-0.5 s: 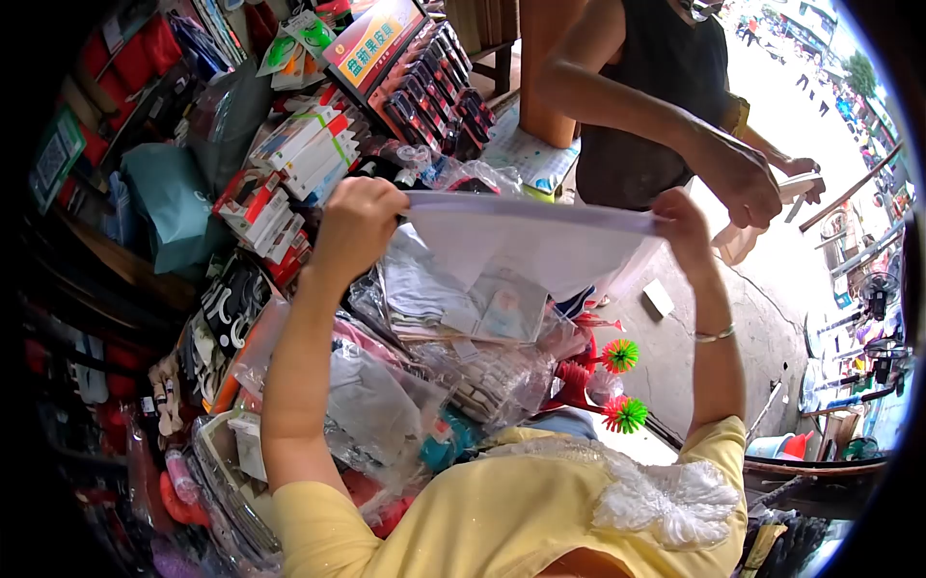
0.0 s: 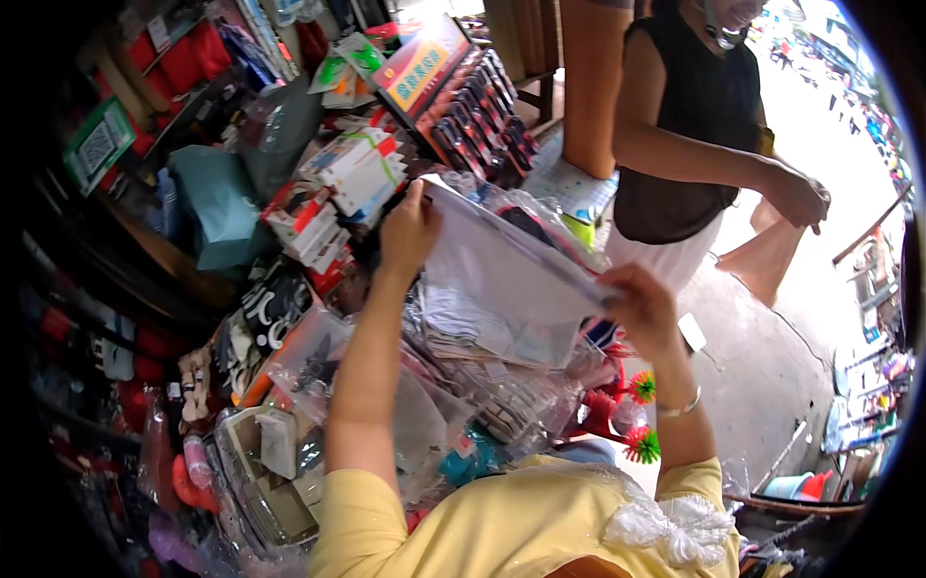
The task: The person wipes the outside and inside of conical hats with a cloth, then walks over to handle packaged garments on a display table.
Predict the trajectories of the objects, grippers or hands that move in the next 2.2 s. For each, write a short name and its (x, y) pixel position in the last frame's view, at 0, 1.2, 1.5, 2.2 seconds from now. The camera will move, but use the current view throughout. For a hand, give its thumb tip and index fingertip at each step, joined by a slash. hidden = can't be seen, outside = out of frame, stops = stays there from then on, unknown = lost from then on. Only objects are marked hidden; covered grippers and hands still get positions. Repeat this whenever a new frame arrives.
pale lavender underwear: (499, 275) (477, 297) (516, 293) (516, 293)
left hand: (433, 205)/(426, 186) (411, 244)/(407, 237) (400, 281)/(392, 268) (496, 559)/(518, 563)
right hand: (611, 302)/(600, 283) (553, 273)/(542, 269) (587, 334)/(589, 321) (596, 377)/(597, 365)

